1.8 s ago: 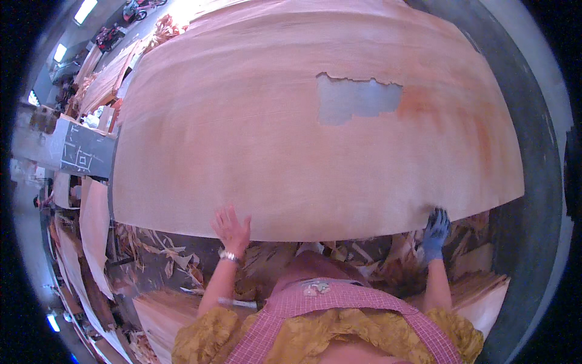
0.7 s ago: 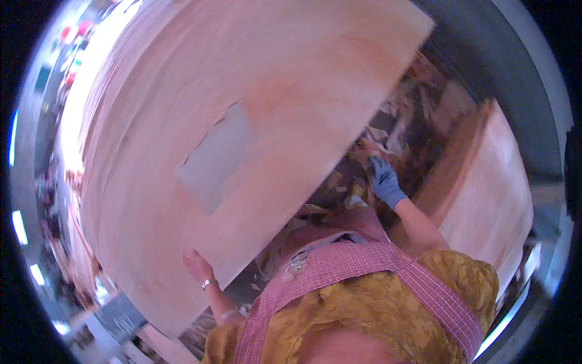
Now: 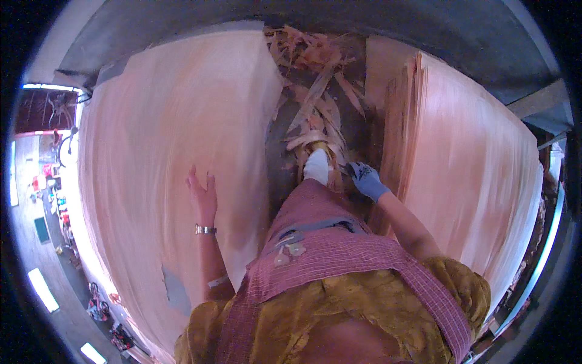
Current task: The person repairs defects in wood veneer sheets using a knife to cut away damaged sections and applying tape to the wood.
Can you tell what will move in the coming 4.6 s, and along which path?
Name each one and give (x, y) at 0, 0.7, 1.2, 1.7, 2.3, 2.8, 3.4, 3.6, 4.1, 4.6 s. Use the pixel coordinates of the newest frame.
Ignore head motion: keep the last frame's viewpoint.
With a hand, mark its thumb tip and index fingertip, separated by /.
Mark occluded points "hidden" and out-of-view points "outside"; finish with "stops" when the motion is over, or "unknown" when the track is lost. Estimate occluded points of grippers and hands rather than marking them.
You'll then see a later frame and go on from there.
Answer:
small utility knife: (350, 169) (360, 95) (372, 88) (344, 39) (307, 4) (232, 46) (154, 152) (169, 172) (189, 187) (203, 203)
small wood veneer patch sheet: (387, 66) (387, 66) (401, 72) (393, 39) outside (124, 109) (144, 247) (154, 256) (169, 245) (183, 240)
left hand: (211, 176)/(193, 164) (225, 82)/(210, 74) (228, 70)/(205, 73) (258, 62)/(241, 54) outside (106, 240)/(104, 234) (176, 333)/(173, 329) (190, 341)/(186, 339) (192, 320)/(195, 317) (203, 303)/(205, 299)
right hand: (353, 173)/(352, 164) (357, 93)/(361, 89) (362, 85)/(366, 85) (344, 38)/(346, 38) (311, 9)/outside (229, 45)/(217, 23) (155, 144)/(140, 148) (168, 169)/(155, 173) (189, 184)/(180, 185) (203, 196)/(192, 199)

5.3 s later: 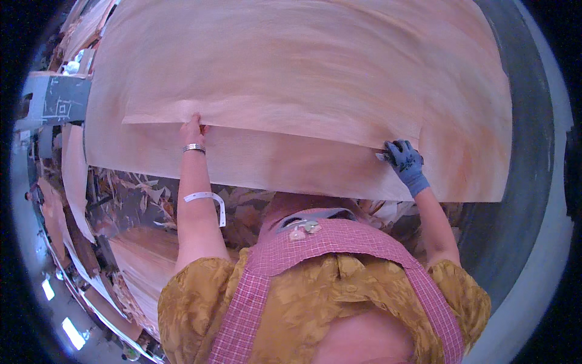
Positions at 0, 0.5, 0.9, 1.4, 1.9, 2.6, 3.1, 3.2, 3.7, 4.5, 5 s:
small utility knife: (384, 157) (277, 75) (243, 73) (275, 121) (383, 139) (236, 62) (448, 123) (445, 102) (363, 112) (244, 53) (258, 54)
small wood veneer patch sheet: (277, 66) (268, 73) (268, 73) (268, 73) (268, 73) (268, 73) (268, 73) (268, 73) (284, 88) (278, 83) (278, 83)
left hand: (197, 112)/(197, 116) (236, 84)/(224, 72) (230, 78)/(227, 62) (263, 91)/(246, 70) (253, 94)/(237, 72) (268, 93)/(250, 73) (271, 93)/(256, 72) (265, 95)/(249, 76) (257, 97)/(242, 76) (266, 91)/(249, 70) (267, 66)/(247, 40)
right hand: (389, 156)/(389, 144) (285, 85)/(288, 81) (247, 81)/(253, 75) (283, 130)/(284, 120) (390, 141)/(388, 139) (244, 61)/(246, 56) (448, 120)/(452, 118) (447, 104)/(450, 101) (372, 118)/(375, 113) (252, 54)/(253, 49) (259, 55)/(257, 53)

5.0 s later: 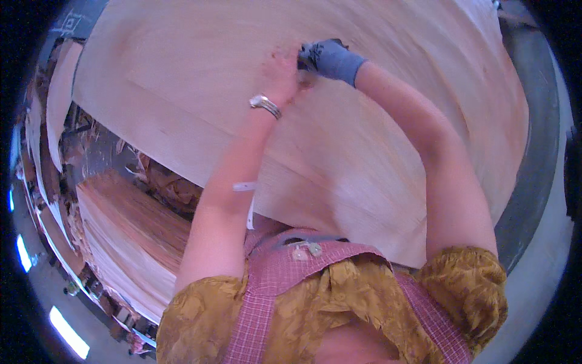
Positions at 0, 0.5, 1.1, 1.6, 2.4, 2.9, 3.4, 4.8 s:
small utility knife: (302, 62) (389, 83) (427, 178) (415, 198) (387, 233) (390, 164) (404, 171) (397, 172)
small wood veneer patch sheet: (296, 82) (296, 82) (296, 82) (296, 82) (296, 82) (296, 82) (316, 90) (315, 94)
left hand: (308, 84)/(299, 43) (368, 96)/(371, 63) (410, 147)/(419, 121) (425, 184)/(436, 169) (413, 201)/(425, 187) (367, 45)/(376, 24) (388, 42)/(387, 39) outside
right hand: (303, 63)/(301, 59) (397, 89)/(395, 83) (430, 187)/(432, 182) (412, 211)/(420, 201) (383, 248)/(390, 239) (389, 170)/(397, 165) (404, 174)/(411, 170) (397, 175)/(402, 171)

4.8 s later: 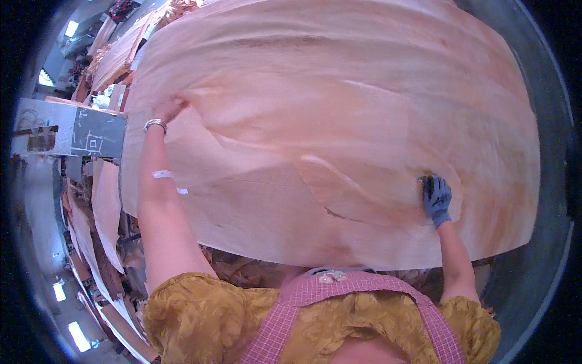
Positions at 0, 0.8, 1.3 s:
small utility knife: (426, 182) (420, 176) (413, 209)
small wood veneer patch sheet: (332, 150) (372, 175) (406, 203)
thin veneer offcut strip: (207, 132) (257, 109) (259, 138)
left hand: (185, 103)/(180, 100) (333, 162)/(339, 143) (375, 106)/(380, 104)
right hand: (426, 184)/(429, 179) (422, 181)/(427, 171) (409, 213)/(410, 201)

